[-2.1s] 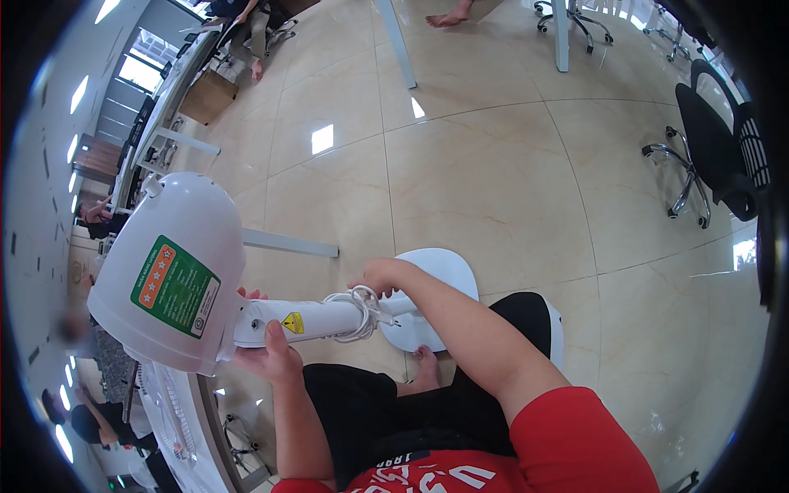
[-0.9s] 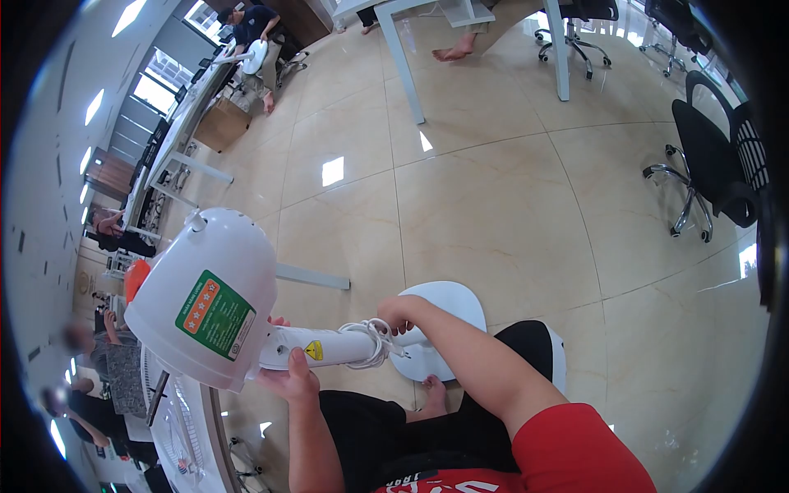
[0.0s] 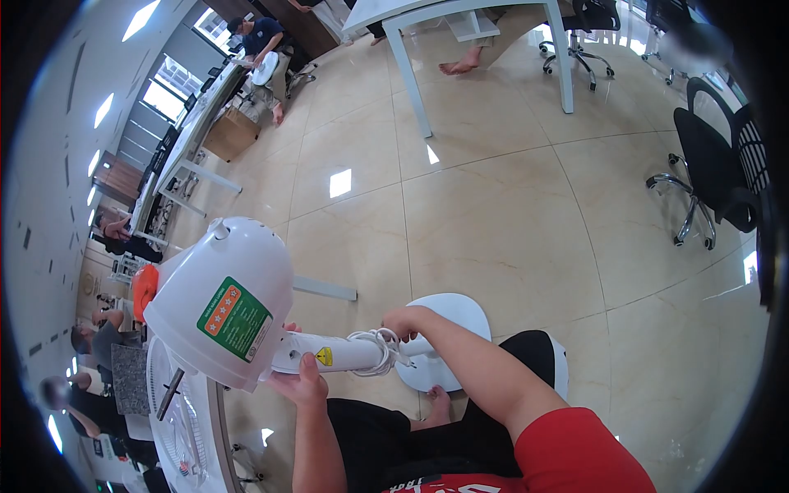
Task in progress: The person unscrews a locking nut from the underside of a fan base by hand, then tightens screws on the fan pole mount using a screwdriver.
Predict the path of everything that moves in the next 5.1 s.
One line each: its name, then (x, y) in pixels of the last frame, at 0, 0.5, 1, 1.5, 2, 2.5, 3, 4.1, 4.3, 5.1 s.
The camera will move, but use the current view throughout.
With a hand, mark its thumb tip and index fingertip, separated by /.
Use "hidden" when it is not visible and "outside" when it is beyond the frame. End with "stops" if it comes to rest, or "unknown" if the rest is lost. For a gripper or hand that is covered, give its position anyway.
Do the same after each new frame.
white fan motor head with neck and wrapped cord: (255, 327) (256, 327) (256, 327) (255, 326) (228, 340) outside hidden hidden hidden hidden
small white screw knob: hidden hidden hidden hidden hidden (321, 425) outside outside outside hidden
left hand: (305, 354)/(262, 327) (305, 354)/(263, 325) (305, 354)/(263, 325) (297, 350)/(263, 324) (263, 366)/(226, 342) outside unknown
right hand: (386, 345)/(386, 339) (383, 343)/(386, 342) (381, 341)/(381, 336) (389, 349)/(378, 343) (382, 346)/(372, 338) (330, 433)/(314, 426) outside outside outside unknown

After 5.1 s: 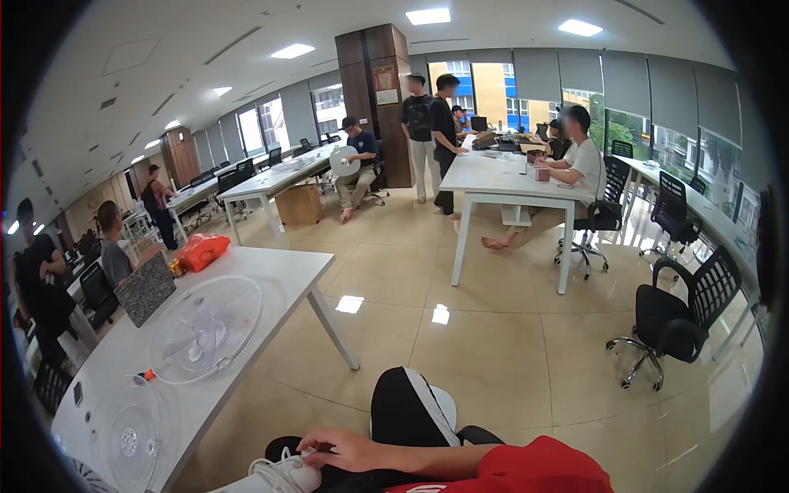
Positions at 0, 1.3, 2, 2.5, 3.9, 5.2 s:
small white screw knob: hidden (330, 471) (337, 480) (334, 483) (344, 487) (340, 491)

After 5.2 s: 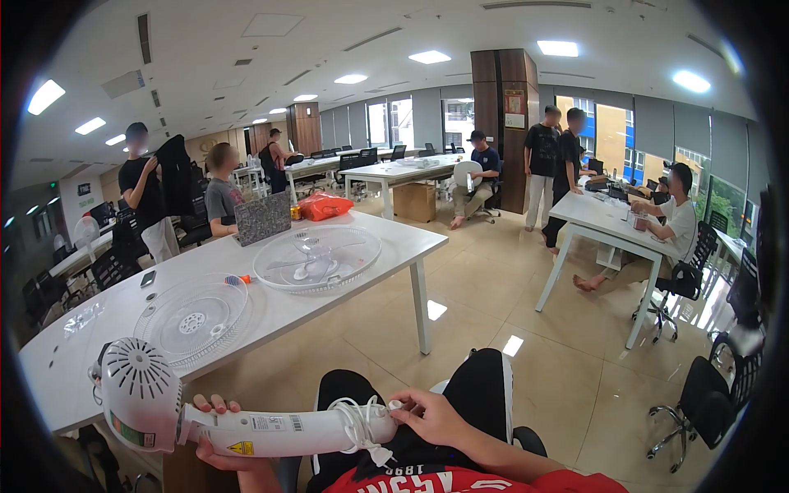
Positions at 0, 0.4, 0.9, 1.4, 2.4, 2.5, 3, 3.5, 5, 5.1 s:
white fan motor head with neck and wrapped cord: (197, 426) (197, 427) (196, 426) (200, 423) (155, 376) (159, 364) (261, 255) (408, 219) (374, 228) (373, 226)
small white screw knob: (394, 404) (396, 402) (397, 405) (399, 395) (230, 321) (225, 324) stops
left hand: (203, 440)/(200, 407) (202, 439)/(201, 408) (202, 438)/(203, 409) (195, 438)/(189, 403) (150, 346)/(151, 338) (157, 328)/(159, 322) (285, 213)/(283, 211) (407, 199)/(410, 203) (403, 229)/(398, 234) (409, 233)/(399, 236)
right hand: (394, 413)/(395, 399) (397, 411)/(395, 396) (398, 414)/(392, 397) (388, 404)/(385, 391) (218, 303)/(223, 302) (225, 303)/(226, 306) (363, 284)/(360, 252) (451, 263)/(464, 234) (398, 234)/(406, 222) (398, 234)/(404, 221)

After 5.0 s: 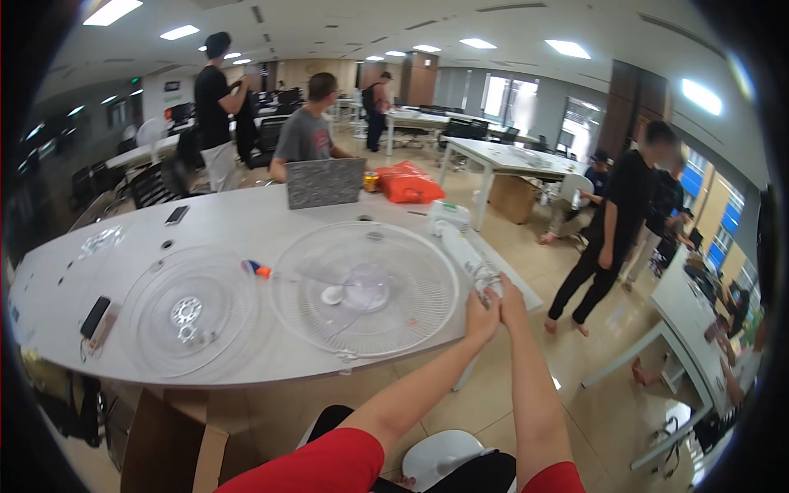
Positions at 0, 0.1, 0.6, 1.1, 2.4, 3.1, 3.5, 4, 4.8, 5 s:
large round fan grille with clear blade inside: (365, 290) (365, 290) (363, 288) (367, 260) (370, 248) stops
round fan grille with perforated white hub: (187, 311) (187, 311) (187, 311) (175, 300) (197, 285) (197, 285) (197, 285) (197, 285) (197, 285) hidden
orange and blue screwdriver: (263, 271) (263, 271) (263, 271) (263, 271) (430, 415) (521, 470) (504, 461) (503, 455) (499, 440) (491, 440)
left hand: (496, 294)/(485, 293) (500, 310)/(485, 301) (246, 334)/(242, 314) (214, 326)/(216, 316) (434, 421)/(432, 415) (501, 464)/(502, 455) (497, 466)/(500, 456) (494, 465)/(499, 448) (498, 465)/(493, 445) (499, 462)/(492, 445)
right hand: (485, 293)/(502, 275) (485, 292)/(501, 272) (332, 359)/(337, 332) (338, 318)/(347, 314) (433, 436)/(442, 424) (519, 475)/(516, 478) (502, 469)/(496, 472) (501, 456)/(496, 460) (495, 443)/(497, 455) (491, 444)/(497, 455)

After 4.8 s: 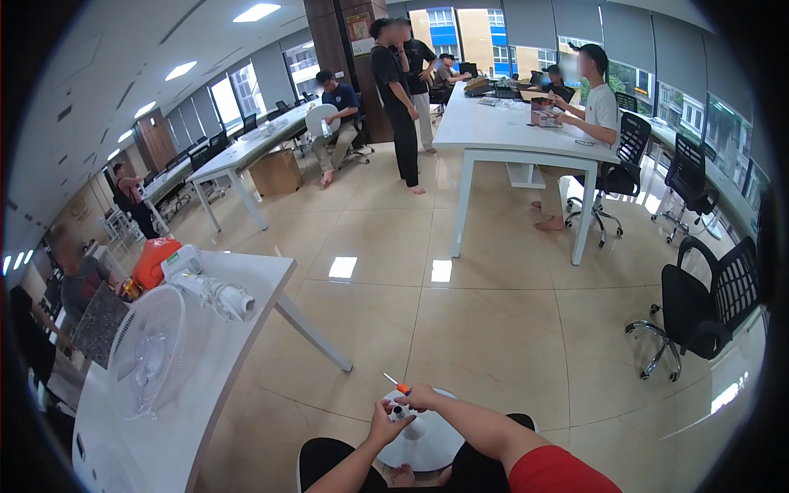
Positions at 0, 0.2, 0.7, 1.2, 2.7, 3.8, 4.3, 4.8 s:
left hand: (414, 417)/(391, 404) (412, 413)/(391, 405) (411, 412)/(392, 403) (399, 414)/(395, 405) (391, 404)/(401, 403) (395, 398)/(405, 402) (406, 401)/(402, 403) (411, 403)/(401, 403)
right hand: (391, 401)/(409, 406) (392, 403)/(410, 405) (397, 401)/(408, 402) (397, 401)/(409, 403) (395, 401)/(411, 403) (398, 395)/(412, 400) (404, 384)/(418, 390) (405, 387)/(416, 388)

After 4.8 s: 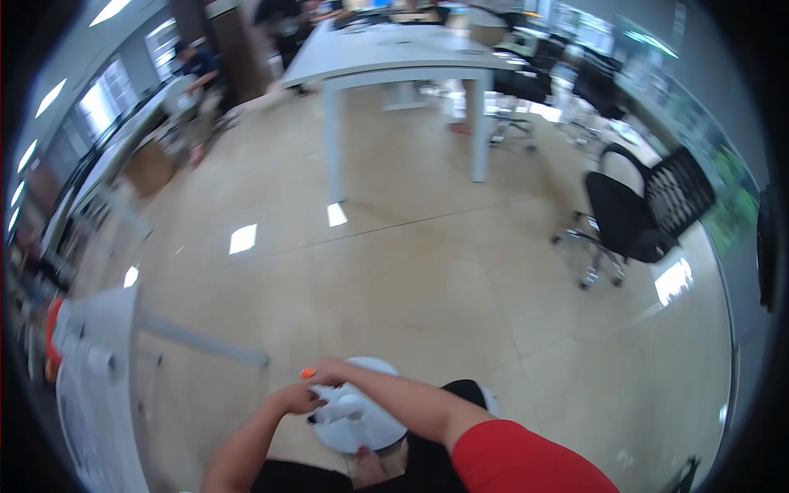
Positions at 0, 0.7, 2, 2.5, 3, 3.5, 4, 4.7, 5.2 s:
right hand: (312, 388)/(325, 385) (323, 379)/(327, 383) (317, 386)/(323, 389) (324, 388)/(329, 392) (323, 388)/(325, 392) stops

